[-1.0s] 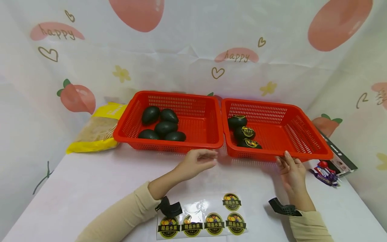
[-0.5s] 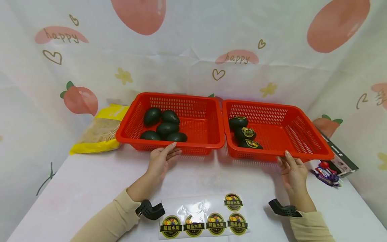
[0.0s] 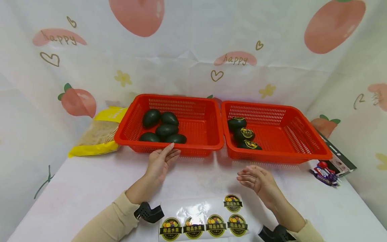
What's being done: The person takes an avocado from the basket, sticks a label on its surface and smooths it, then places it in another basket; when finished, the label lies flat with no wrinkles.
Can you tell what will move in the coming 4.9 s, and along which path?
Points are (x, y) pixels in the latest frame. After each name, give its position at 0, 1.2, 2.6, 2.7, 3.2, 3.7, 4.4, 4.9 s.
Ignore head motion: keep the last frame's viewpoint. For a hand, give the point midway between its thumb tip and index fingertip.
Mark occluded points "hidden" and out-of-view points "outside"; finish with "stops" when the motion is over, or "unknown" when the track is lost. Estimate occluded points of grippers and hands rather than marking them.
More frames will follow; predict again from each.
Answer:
dark green avocado: (176, 139) (175, 139) (196, 172) (197, 172) (199, 176) stops
glossy label backing sheet: (203, 218) (203, 218) (203, 218) (203, 218) (203, 218) (191, 216) (184, 216) (184, 216)
left hand: (171, 145) (171, 146) (172, 146) (172, 146) (192, 185) (187, 230) (208, 229) (208, 232)
right hand: (246, 167) (170, 141) (193, 175) (193, 175) (202, 170) (218, 201) (211, 207) (211, 208)

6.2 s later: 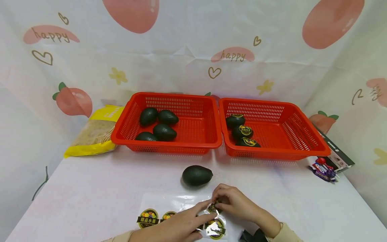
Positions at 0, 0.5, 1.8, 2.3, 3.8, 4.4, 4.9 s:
dark green avocado: (197, 175) (197, 175) (197, 176) (197, 176) (260, 123) (265, 137) (265, 139)
round black and gold label: (213, 207) (219, 183) (196, 172) (198, 172) (263, 119) (270, 135) (270, 137)
left hand: (208, 229) (203, 219) (194, 173) (194, 172) (265, 121) (275, 125) (267, 128)
right hand: (212, 207) (215, 175) (197, 169) (219, 161) (272, 151) stops

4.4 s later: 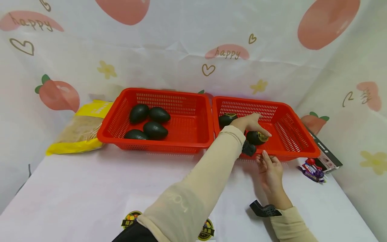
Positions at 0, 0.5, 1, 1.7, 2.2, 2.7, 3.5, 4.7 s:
dark green avocado: (159, 115) (159, 115) (159, 115) (159, 115) (159, 115) (160, 115) (160, 109) (197, 174)
left hand: (267, 126) (259, 129) (193, 183) (162, 145) (162, 145) (162, 145) (161, 146) (204, 227)
right hand: (263, 153) (263, 153) (235, 166) (210, 158) (156, 106) (150, 110) (153, 109) (195, 173)

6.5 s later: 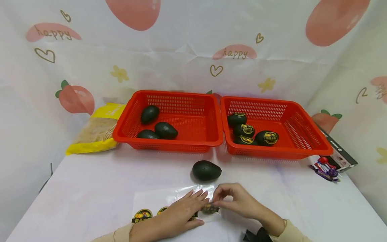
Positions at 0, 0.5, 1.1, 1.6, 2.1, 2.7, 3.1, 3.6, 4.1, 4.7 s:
dark green avocado: (207, 171) (207, 171) (206, 172) (206, 172) (207, 172) (256, 138) (267, 112) (267, 111) (274, 122) (274, 122)
round black and gold label: (210, 208) (208, 168) (207, 169) (207, 169) (207, 169) (254, 136) (268, 109) (270, 109) (272, 113) (277, 119)
left hand: (205, 212) (199, 182) (204, 169) (204, 167) (208, 171) (256, 144) (269, 112) (270, 111) (276, 111) (235, 171)
right hand: (212, 200) (210, 161) (207, 167) (207, 165) (250, 155) (268, 153) (268, 153) (269, 153) (269, 154) (261, 151)

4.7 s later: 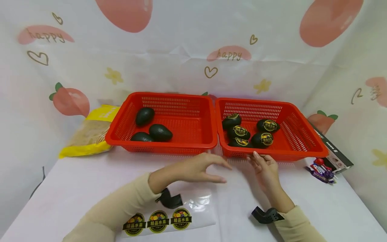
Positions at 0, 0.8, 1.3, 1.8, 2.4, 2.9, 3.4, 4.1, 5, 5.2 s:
dark green avocado: (160, 132) (160, 132) (160, 132) (161, 133) (180, 135) (189, 170) (194, 172) stops
round black and gold label: (181, 219) (181, 219) (181, 219) (181, 219) (181, 219) (181, 219) (181, 219) (181, 219) (199, 216) (200, 218)
glossy label backing sheet: (171, 212) (171, 212) (171, 212) (171, 212) (171, 212) (171, 212) (171, 212) (188, 209) stops
left hand: (228, 175) (163, 146) (162, 147) (163, 146) (163, 146) (163, 146) (177, 210) (192, 211) (191, 215) (191, 216)
right hand: (254, 153) (198, 126) unknown

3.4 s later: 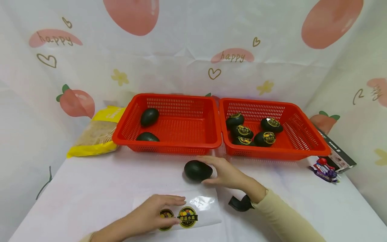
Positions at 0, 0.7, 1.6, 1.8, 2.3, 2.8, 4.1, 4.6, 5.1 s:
round black and gold label: (187, 217) (187, 217) (200, 212) (201, 214) (205, 175) (197, 170) (197, 166) stops
glossy label backing sheet: (178, 210) (193, 207) stops
left hand: (182, 207) (197, 209) (197, 213) (197, 214) (197, 205) (193, 166) (197, 166) (195, 171) (195, 170)
right hand: (196, 173) (198, 203) (201, 212) (202, 213) (210, 169) (199, 162) (198, 165) (197, 167) (210, 160)

